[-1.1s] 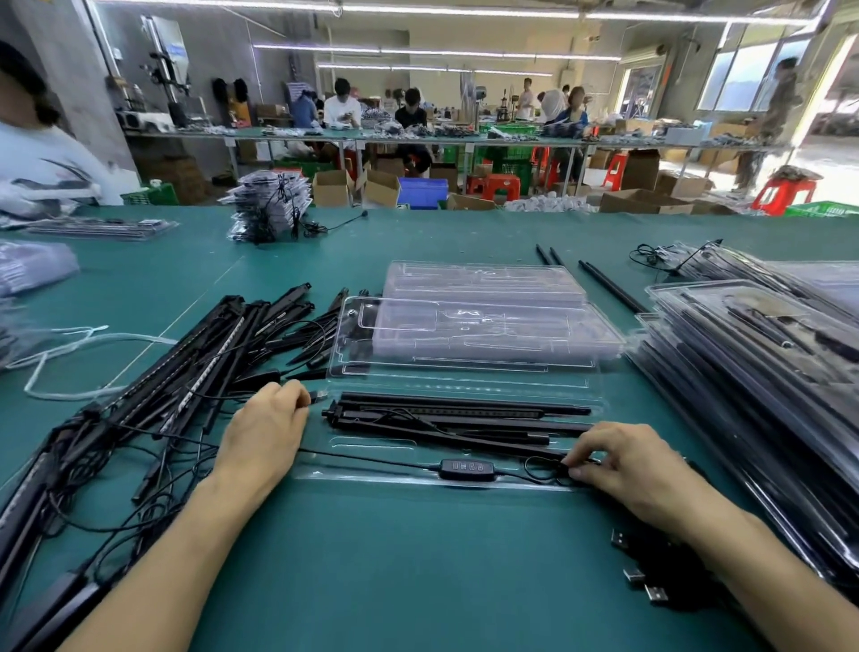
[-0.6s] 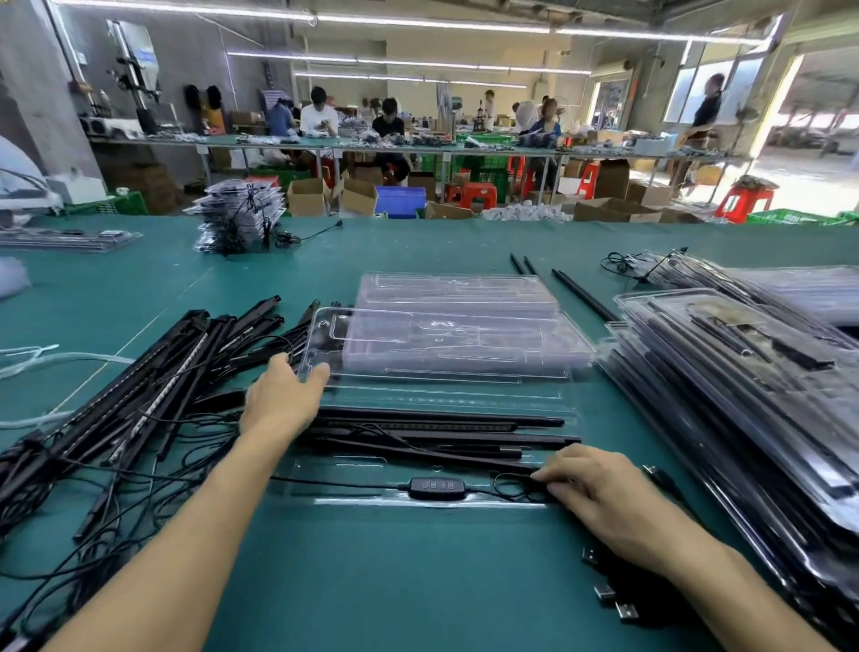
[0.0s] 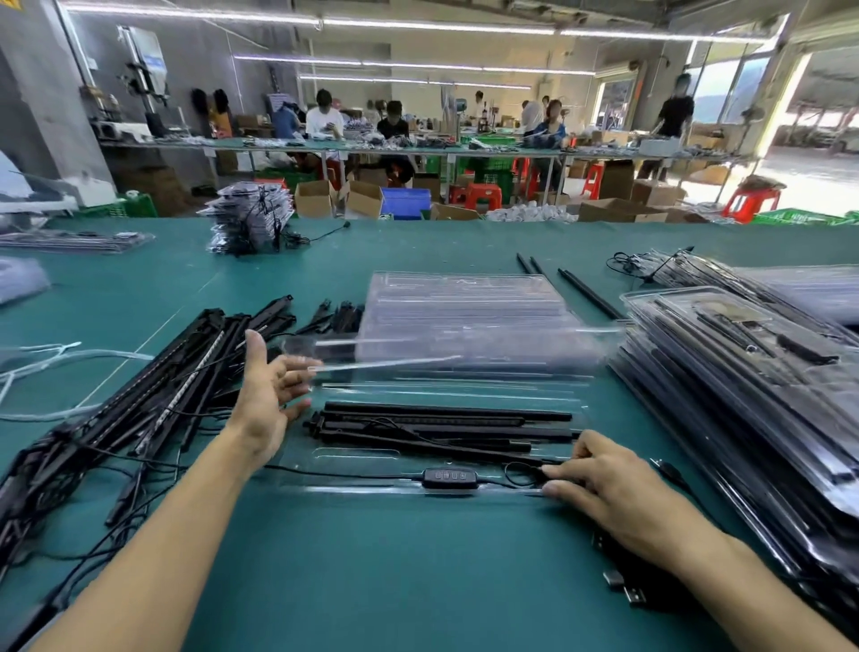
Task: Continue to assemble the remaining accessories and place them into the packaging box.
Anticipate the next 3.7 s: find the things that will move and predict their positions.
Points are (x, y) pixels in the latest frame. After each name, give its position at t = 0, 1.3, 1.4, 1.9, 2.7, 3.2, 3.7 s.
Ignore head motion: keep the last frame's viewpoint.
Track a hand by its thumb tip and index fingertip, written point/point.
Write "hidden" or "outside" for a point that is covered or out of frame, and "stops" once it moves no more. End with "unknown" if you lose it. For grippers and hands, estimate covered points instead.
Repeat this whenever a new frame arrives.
clear plastic clamshell pack with black rods: (440, 428) (447, 443) (444, 441) (436, 448) (438, 447) (453, 448) (441, 444)
left hand: (257, 331)/(319, 367) (436, 458)/(416, 400) (438, 458)/(417, 402) (445, 482)/(419, 411) (445, 479)/(415, 405) (445, 475)/(415, 399) (445, 477)/(417, 408)
right hand: (544, 485)/(536, 475) (439, 459)/(467, 441) (440, 464)/(470, 439) (453, 461)/(464, 448) (447, 467)/(467, 429) (613, 466)/(621, 446) (605, 480)/(622, 471)

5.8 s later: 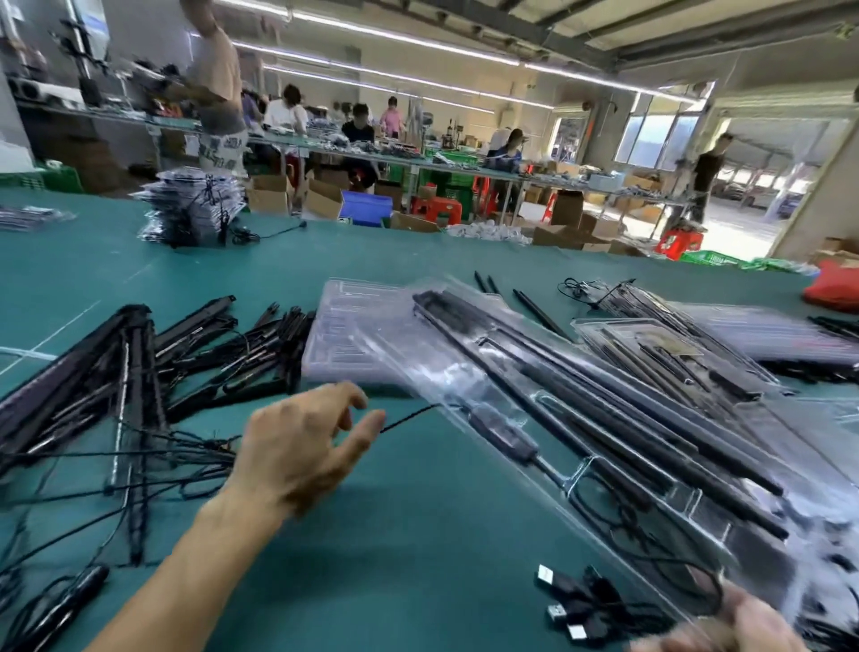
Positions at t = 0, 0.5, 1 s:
clear plastic clamshell pack with black rods: hidden (709, 320) (678, 435)
black USB cable with inline controller: hidden (659, 300) (602, 375)
left hand: (381, 415)/(363, 410) (250, 396)/(220, 423) (424, 469)/(404, 450)

